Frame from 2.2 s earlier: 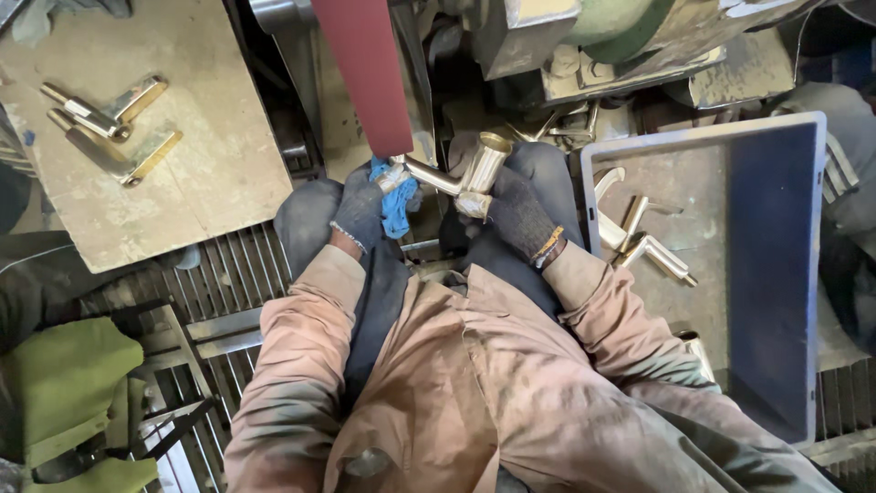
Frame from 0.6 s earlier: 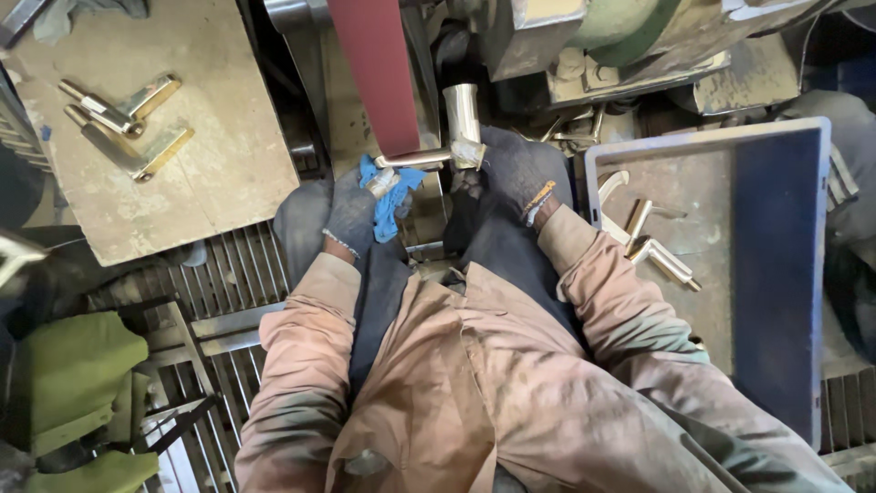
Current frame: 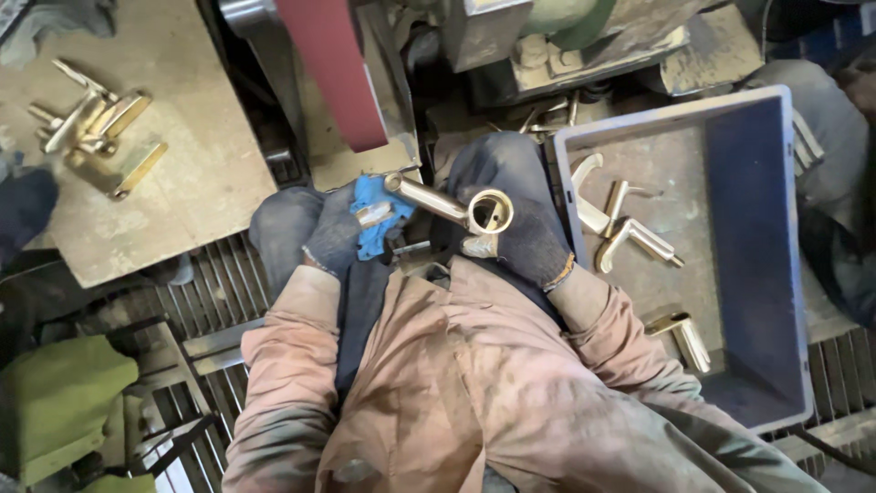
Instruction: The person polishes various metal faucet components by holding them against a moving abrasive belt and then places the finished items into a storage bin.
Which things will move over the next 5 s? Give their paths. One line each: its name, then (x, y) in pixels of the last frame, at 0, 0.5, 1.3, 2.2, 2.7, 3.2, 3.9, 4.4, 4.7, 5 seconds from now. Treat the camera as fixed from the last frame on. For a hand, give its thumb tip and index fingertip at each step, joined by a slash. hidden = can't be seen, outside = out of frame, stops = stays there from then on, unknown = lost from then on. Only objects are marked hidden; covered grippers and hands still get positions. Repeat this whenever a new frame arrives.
brass faucet body with hollow cylinder: (465, 211) (667, 210) (649, 198) stops
L-shaped brass spout with threaded stem: (112, 181) (112, 181) (112, 181) (112, 181) (106, 162) (158, 191) (196, 281) (413, 282) (423, 268) (420, 234)
blue cloth: (376, 216) (383, 214) (385, 213) (192, 212) (131, 166) (195, 186) (197, 316) (368, 297) (355, 273) (362, 246)
left hand: (387, 206)/(390, 185) (395, 213)/(394, 196) (396, 208)/(394, 198) (199, 205)/(182, 191) (144, 171)/(126, 160) (201, 194)/(199, 193) (191, 296)/(183, 271) (350, 276)/(365, 257) (358, 257)/(365, 224) (364, 216)/(377, 201)
right hand: (466, 249)/(469, 198) (672, 223)/(662, 220) (637, 186)/(618, 177) (489, 204)/(482, 188) (487, 195)/(480, 184) (484, 192)/(474, 181) (470, 222)/(463, 209) (435, 260)/(411, 257) (459, 247)/(438, 238) (459, 205)/(442, 202)

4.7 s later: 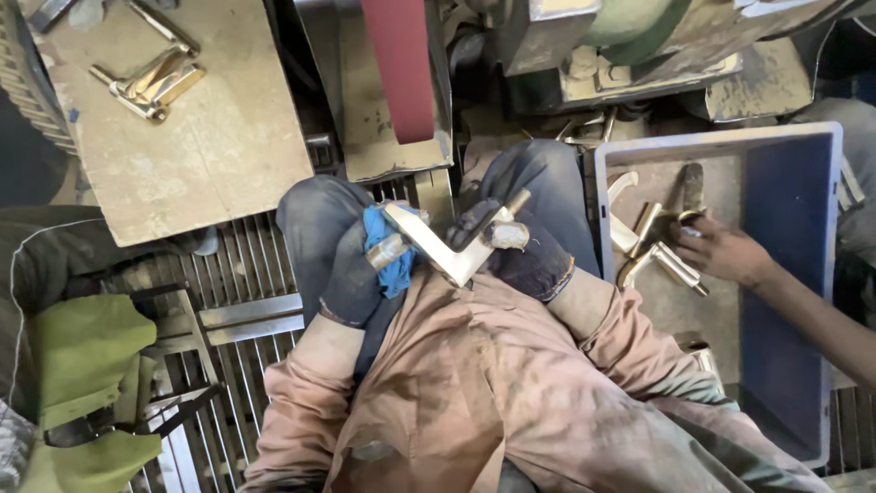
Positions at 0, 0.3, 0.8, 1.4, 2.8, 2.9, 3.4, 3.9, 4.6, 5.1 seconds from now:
L-shaped brass spout with threaded stem: (454, 257) (452, 225) (450, 173) (448, 160) (444, 153) (442, 151) (457, 245) (469, 254) (470, 158) (467, 145)
blue cloth: (390, 255) (396, 231) (407, 189) (416, 188) (416, 184) (412, 183) (402, 244) (411, 266) (411, 183) (415, 183)
left hand: (395, 239)/(403, 208) (401, 200)/(414, 188) (406, 151)/(419, 150) (408, 155)/(421, 152) (411, 154)/(420, 147) (409, 150)/(418, 142) (408, 223)/(422, 200) (424, 255)/(432, 218) (417, 153)/(429, 148) (416, 150)/(426, 153)
right hand: (492, 240)/(470, 230) (492, 201)/(474, 196) (485, 153)/(465, 159) (482, 138)/(460, 151) (467, 122)/(446, 142) (472, 125)/(452, 140) (497, 231)/(493, 212) (476, 286)/(468, 263) (457, 180)/(469, 173) (453, 162)/(462, 153)

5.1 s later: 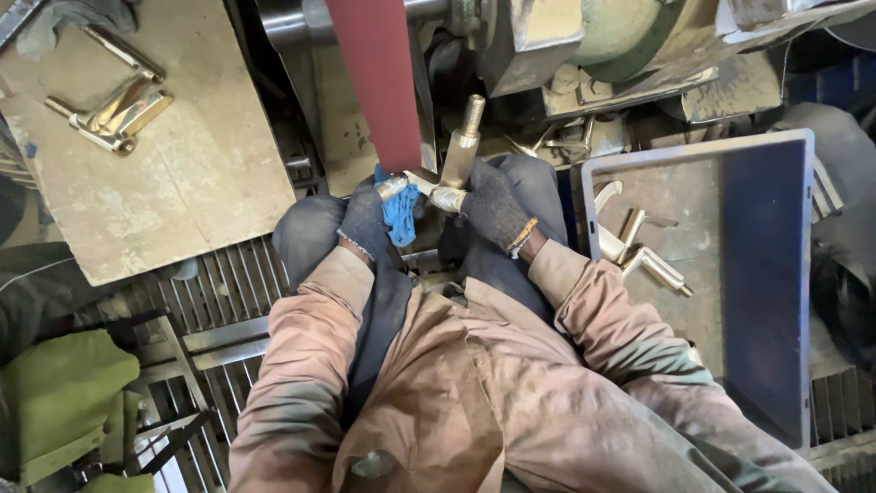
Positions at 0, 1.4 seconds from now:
right hand: (436, 193)/(445, 182) (441, 180)/(442, 157)

